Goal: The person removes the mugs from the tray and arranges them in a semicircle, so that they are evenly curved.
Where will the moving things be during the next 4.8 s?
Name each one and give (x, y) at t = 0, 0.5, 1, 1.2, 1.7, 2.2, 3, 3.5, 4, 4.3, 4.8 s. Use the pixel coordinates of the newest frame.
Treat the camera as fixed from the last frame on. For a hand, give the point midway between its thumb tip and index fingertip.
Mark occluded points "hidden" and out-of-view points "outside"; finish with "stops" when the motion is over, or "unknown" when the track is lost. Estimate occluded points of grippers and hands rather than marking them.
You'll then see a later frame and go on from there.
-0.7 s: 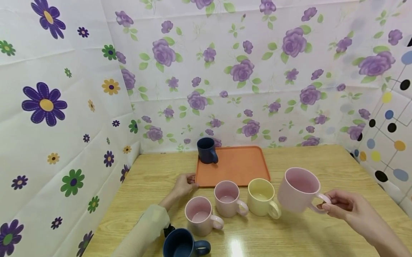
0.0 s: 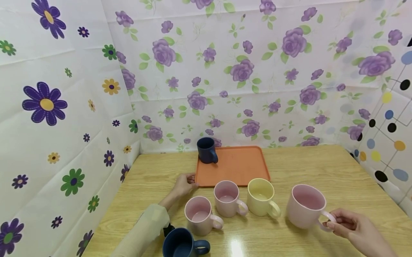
pink mug: (306, 207) (301, 212) (299, 212) (300, 213) (290, 217) stops
dark blue mug: (207, 150) (207, 150) (207, 150) (207, 150) (207, 150) (207, 150) (207, 150) (207, 150) (206, 150) (210, 154) (212, 157)
right hand: (320, 218) (315, 222) (311, 226) (313, 228) (308, 205) (262, 171) (221, 155) (212, 153) (212, 156) (212, 160) (215, 164)

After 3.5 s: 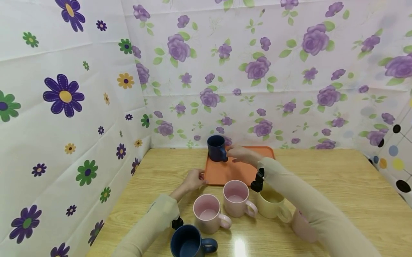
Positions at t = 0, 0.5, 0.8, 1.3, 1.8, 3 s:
dark blue mug: (216, 148) (216, 148) (220, 152) (222, 156) (223, 150) (273, 162)
right hand: (223, 152) (223, 155) (222, 159) (225, 163) (231, 155) (287, 169)

